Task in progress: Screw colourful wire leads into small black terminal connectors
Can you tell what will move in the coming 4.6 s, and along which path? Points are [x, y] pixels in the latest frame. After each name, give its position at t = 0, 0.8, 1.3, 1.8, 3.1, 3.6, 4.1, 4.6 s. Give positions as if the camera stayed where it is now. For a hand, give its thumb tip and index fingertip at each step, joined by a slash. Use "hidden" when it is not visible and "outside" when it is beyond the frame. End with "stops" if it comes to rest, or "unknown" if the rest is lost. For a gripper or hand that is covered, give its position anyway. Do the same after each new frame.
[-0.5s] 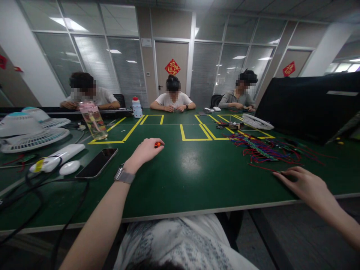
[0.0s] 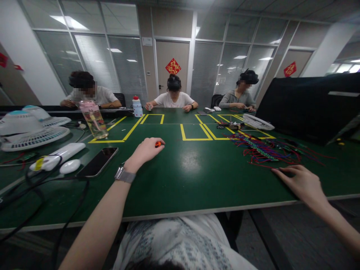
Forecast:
small terminal connector with coloured wires: [274, 170] [275, 166] [274, 164] [272, 163] hidden hidden hidden hidden
right hand: [274, 168]/[280, 173] [274, 166]/[277, 169] [273, 165]/[278, 168] [271, 163]/[276, 168] [251, 133]/[249, 135] [238, 136]/[236, 133] [236, 137]/[235, 134] [234, 136]/[235, 134]

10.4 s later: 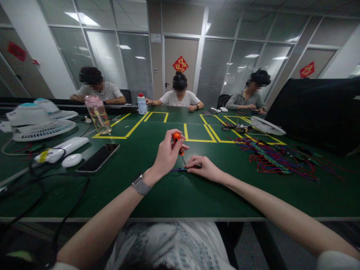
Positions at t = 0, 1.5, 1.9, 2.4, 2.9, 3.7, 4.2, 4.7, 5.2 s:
orange-handled screwdriver: [181, 149] [186, 148] [189, 146] [186, 147] [188, 145] [189, 146] [189, 146] [186, 147] [190, 146]
left hand: [183, 139]/[182, 135] [190, 143]/[195, 137] [198, 145]/[195, 139] [193, 142]/[193, 136] [195, 143]/[198, 133] [198, 145]/[201, 137] [199, 145]/[198, 137] [195, 139]/[194, 134] [197, 135]/[201, 132]

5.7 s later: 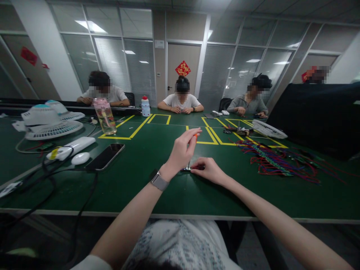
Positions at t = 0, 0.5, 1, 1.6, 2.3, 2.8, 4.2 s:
left hand: [196, 137]/[205, 133] [203, 140]/[202, 139] [203, 140]/[204, 136] [201, 137]/[203, 134] [201, 141]/[199, 138] [198, 139]/[202, 133] [192, 136]/[198, 127]

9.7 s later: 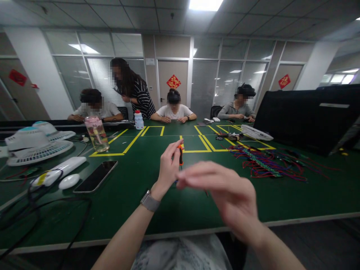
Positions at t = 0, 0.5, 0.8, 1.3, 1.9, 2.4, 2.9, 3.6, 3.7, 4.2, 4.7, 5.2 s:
right hand: [203, 217]/[186, 206] [190, 182]/[187, 175] [185, 188]/[183, 181] [185, 183]/[183, 181] stops

